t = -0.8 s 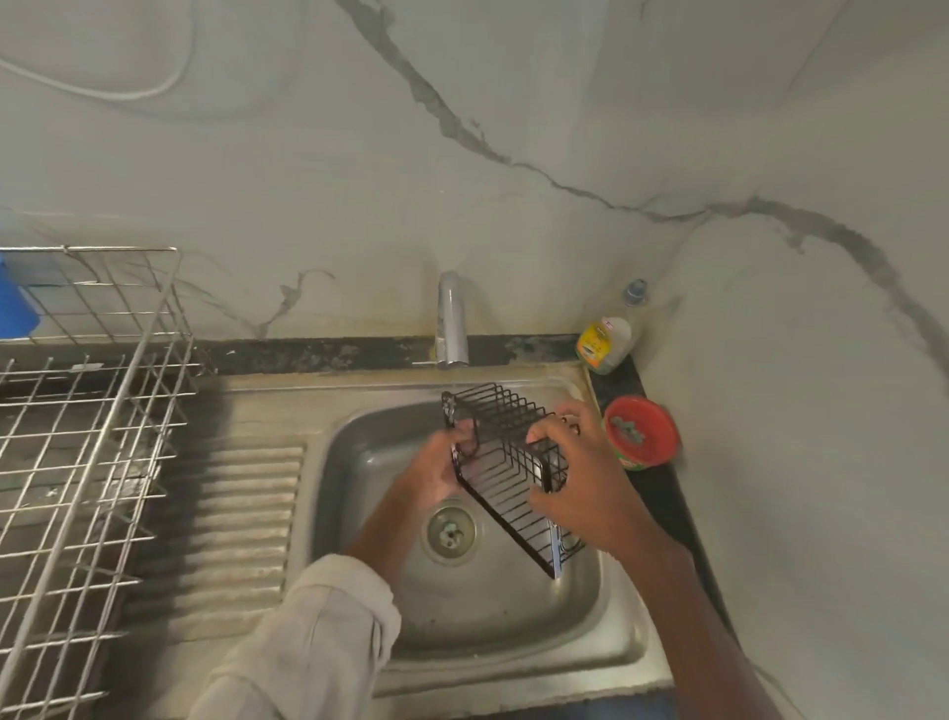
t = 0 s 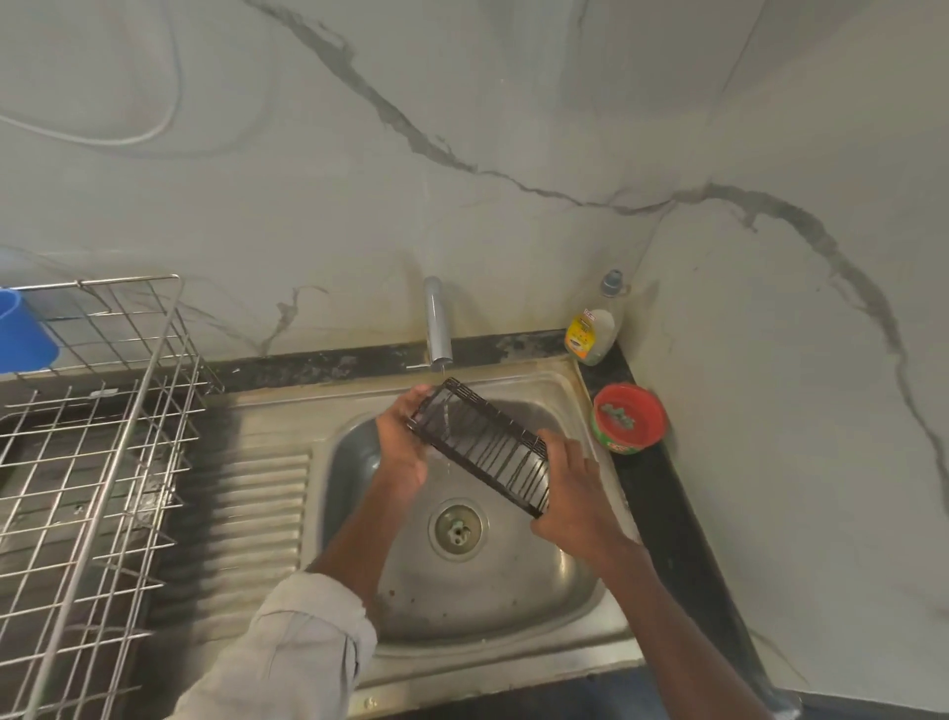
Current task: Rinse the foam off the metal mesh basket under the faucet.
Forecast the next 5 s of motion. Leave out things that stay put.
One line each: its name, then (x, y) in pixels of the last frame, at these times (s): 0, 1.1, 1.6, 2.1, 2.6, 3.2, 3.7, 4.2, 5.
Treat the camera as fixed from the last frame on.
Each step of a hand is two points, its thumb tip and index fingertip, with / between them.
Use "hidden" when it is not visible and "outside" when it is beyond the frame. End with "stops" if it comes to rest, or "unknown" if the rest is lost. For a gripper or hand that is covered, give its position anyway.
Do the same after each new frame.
black wire mesh basket: (482, 445) (454, 445) (485, 427) (519, 415) (460, 437) (397, 462) (469, 473) (486, 436) (418, 440)
left hand: (416, 407)/(432, 397) (360, 454)/(380, 448) (423, 415)/(437, 430) (445, 388)/(480, 418) (379, 427)/(397, 444) (308, 481)/(325, 497) (384, 472)/(418, 501) (400, 415)/(436, 453) (345, 456)/(337, 477)
right hand: (540, 524)/(541, 431) (505, 404)/(505, 421) (534, 371)/(547, 393) (566, 381)/(569, 384) (523, 403)/(517, 402) (448, 390)/(444, 406) (495, 444)/(515, 439) (528, 466)/(539, 450) (495, 397)/(473, 435)

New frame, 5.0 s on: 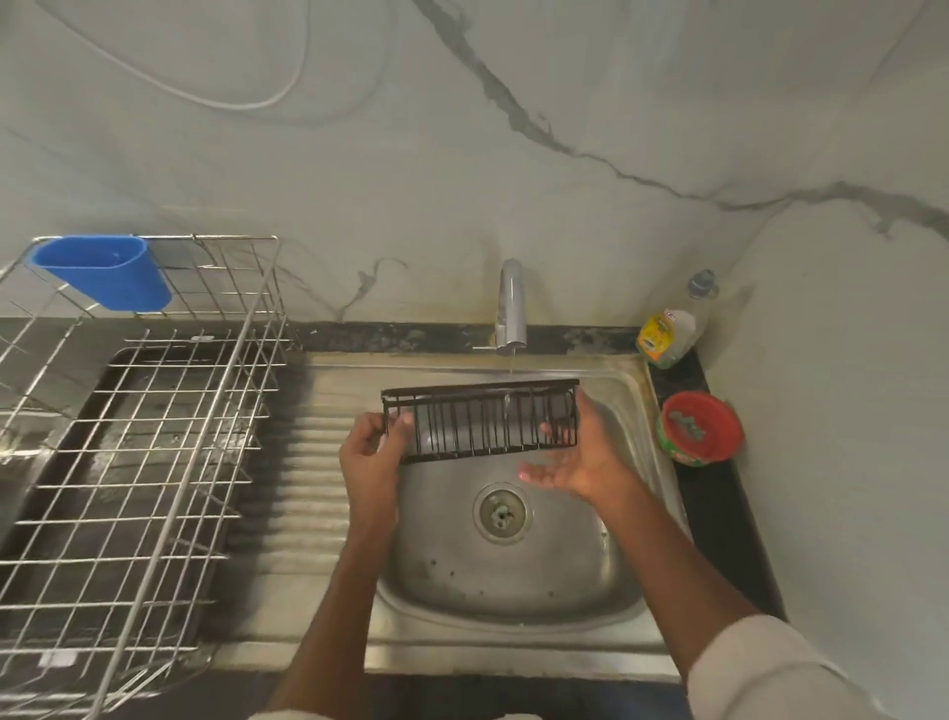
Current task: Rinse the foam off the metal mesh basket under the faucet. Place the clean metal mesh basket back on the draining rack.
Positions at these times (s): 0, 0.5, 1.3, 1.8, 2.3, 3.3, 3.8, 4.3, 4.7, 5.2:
black wire mesh basket: (480, 420) (525, 443) (561, 473) (538, 445) (536, 488) (512, 499) (495, 490) (406, 530) (26, 459) (69, 443)
left hand: (410, 425)/(400, 444) (406, 434)/(414, 422) (461, 356)/(461, 377) (442, 453)/(469, 454) (414, 458)/(437, 434) (464, 472)/(449, 449) (420, 523)/(394, 485) (267, 654)/(222, 564) outside (5, 428)/(21, 412)
right hand: (561, 388)/(534, 423) (581, 440)/(581, 435) (587, 494)/(614, 453) (610, 501)/(600, 458) (626, 459)/(604, 476) (579, 473)/(594, 455) (581, 526)/(634, 505) (494, 527)/(516, 476) (75, 397)/(209, 353) (87, 388)/(146, 393)

